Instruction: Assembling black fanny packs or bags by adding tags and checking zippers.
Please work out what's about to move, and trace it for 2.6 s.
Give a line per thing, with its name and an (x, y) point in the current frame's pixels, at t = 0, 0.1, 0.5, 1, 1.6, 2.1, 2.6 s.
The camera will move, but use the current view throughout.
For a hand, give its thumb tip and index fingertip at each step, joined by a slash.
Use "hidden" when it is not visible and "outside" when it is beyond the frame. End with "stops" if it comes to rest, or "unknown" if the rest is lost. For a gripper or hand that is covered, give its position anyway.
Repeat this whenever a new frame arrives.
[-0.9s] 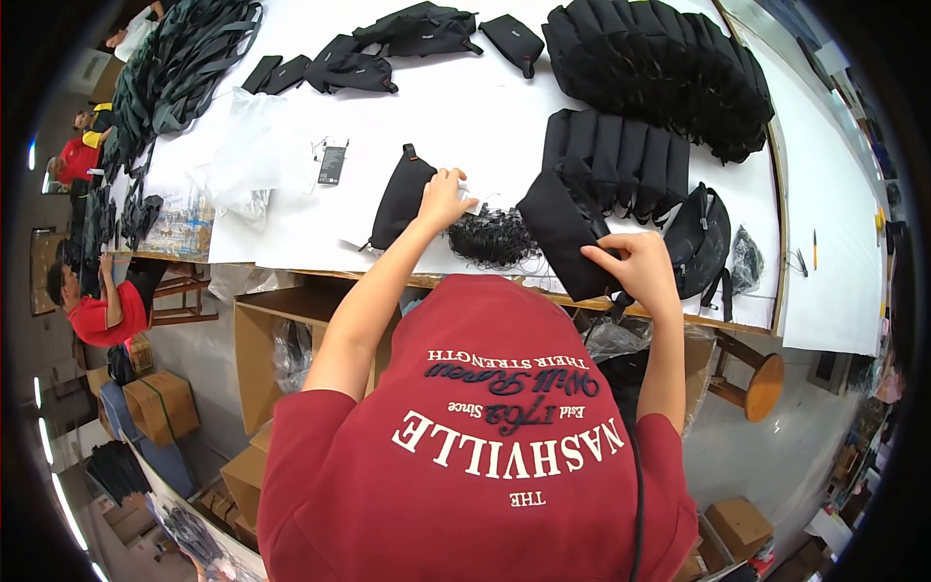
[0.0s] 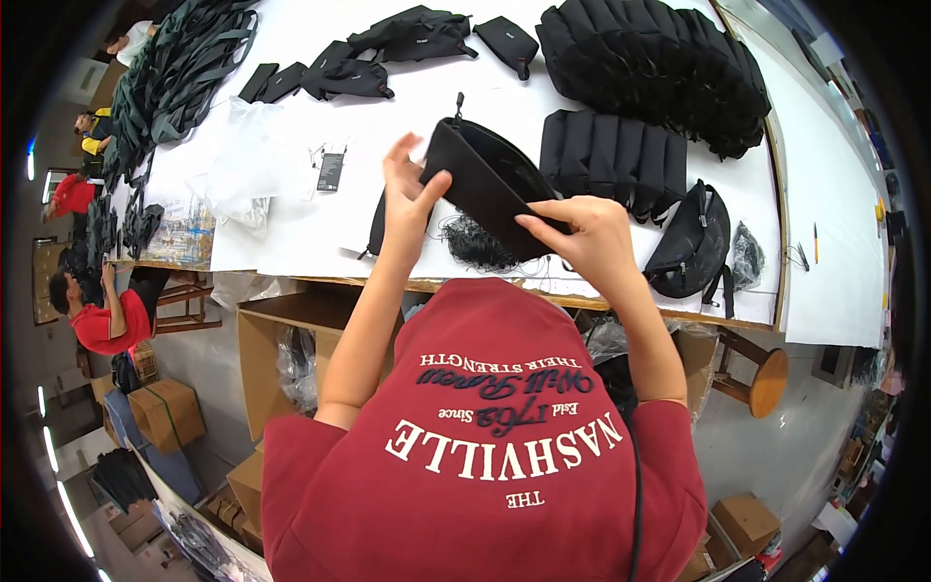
black zippered pouch: (487, 189) (465, 191) (446, 184) (498, 237) (489, 246) (450, 195) (430, 181)
left hand: (455, 181)/(434, 145) (455, 202)/(455, 171) (443, 192)/(445, 169) (496, 218)/(507, 203) (466, 162)/(495, 159) (426, 84)/(449, 91) (393, 67)/(420, 73)
right hand: (527, 224)/(536, 209) (512, 222)/(517, 208) (556, 198)/(544, 194) (539, 161)/(533, 140) (530, 182)/(535, 173) (485, 219)/(482, 214) (470, 263)/(470, 255)

